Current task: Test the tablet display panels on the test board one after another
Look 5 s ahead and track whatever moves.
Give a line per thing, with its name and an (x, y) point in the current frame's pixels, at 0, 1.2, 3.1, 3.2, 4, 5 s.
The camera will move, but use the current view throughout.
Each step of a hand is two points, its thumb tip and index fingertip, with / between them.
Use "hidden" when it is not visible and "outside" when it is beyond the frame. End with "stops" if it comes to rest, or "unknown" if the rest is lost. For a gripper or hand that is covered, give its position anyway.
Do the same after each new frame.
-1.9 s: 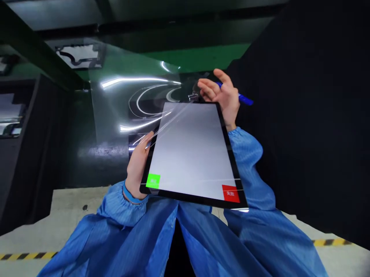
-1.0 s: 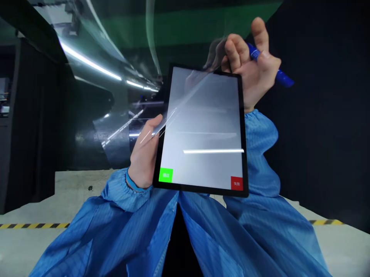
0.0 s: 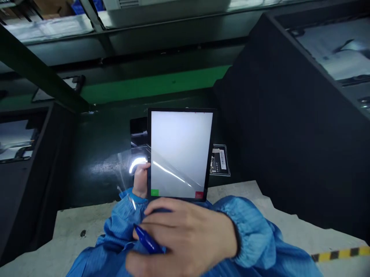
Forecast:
tablet display panel: (180, 154) (175, 153) (170, 207) (163, 198) (148, 162) (148, 165)
blue pen: (150, 242) (186, 169) (221, 163) (227, 164) (207, 152) (202, 132)
orange flex cable: hidden hidden hidden hidden (180, 149) (165, 158)
clear protective film: (153, 175) (172, 151) hidden hidden hidden hidden
left hand: (151, 153)/(160, 151) (149, 159)/(158, 150) (148, 170)/(155, 167) (142, 172)/(155, 168) (121, 147)/(138, 134) (153, 174)/(157, 157)
right hand: (138, 276)/(128, 256) (164, 176)/(160, 153) (192, 166)/(191, 157) (190, 160)/(192, 149) (183, 146)/(192, 143) (183, 130)/(189, 113)

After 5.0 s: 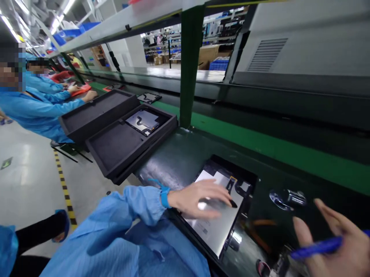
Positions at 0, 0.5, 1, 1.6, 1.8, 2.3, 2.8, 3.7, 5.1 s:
tablet display panel: (215, 208) (209, 209) (252, 105) (250, 126) (250, 126) (250, 126) (250, 126) (250, 126) hidden
tablet display panel: (234, 167) (234, 167) (234, 167) (234, 167) (225, 194) (189, 188) (230, 204) stops
blue pen: (327, 246) (312, 221) (275, 244) (283, 252) (302, 261) outside outside (289, 265) outside
orange flex cable: (260, 229) (260, 229) (251, 224) (295, 250) (282, 241) (304, 240) (299, 244) (264, 221) (261, 227)
left hand: (224, 223)/(230, 209) (185, 227)/(209, 225) (242, 98)/(234, 98) (251, 166)/(253, 159) (220, 226)/(231, 197) (177, 220)/(185, 199) (209, 246)/(214, 266) (256, 201)/(234, 209) (246, 206)/(247, 211)
right hand: (287, 214)/(309, 202) (296, 204)/(303, 190) (253, 224)/(254, 204) (254, 238)/(253, 218) (266, 241)/(267, 217) (288, 243)/(289, 227) (281, 239)/(275, 242) (262, 222)/(257, 224) outside/(322, 254)

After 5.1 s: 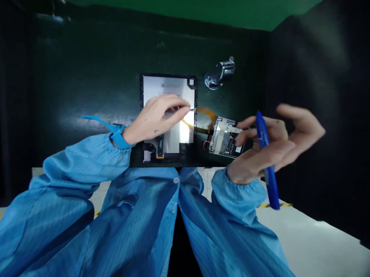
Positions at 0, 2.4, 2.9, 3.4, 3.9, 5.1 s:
tablet display panel: (169, 118) (169, 97) (141, 112) (160, 118) (187, 127) (204, 149)
blue pen: (267, 160) (253, 184) (247, 140) (259, 143) (226, 162) hidden
orange flex cable: (202, 119) (242, 131) (242, 131) hidden hidden hidden
clear protective film: hidden hidden hidden hidden (190, 122) (218, 195)
left hand: (187, 108)/(189, 111) (128, 113)/(135, 109) (115, 126)/(115, 120) unknown
right hand: (273, 131)/(257, 112) (241, 161)/(236, 134) (243, 125)/(236, 122) (252, 125)/(246, 121) (207, 142)/(226, 118) (331, 268)/outside

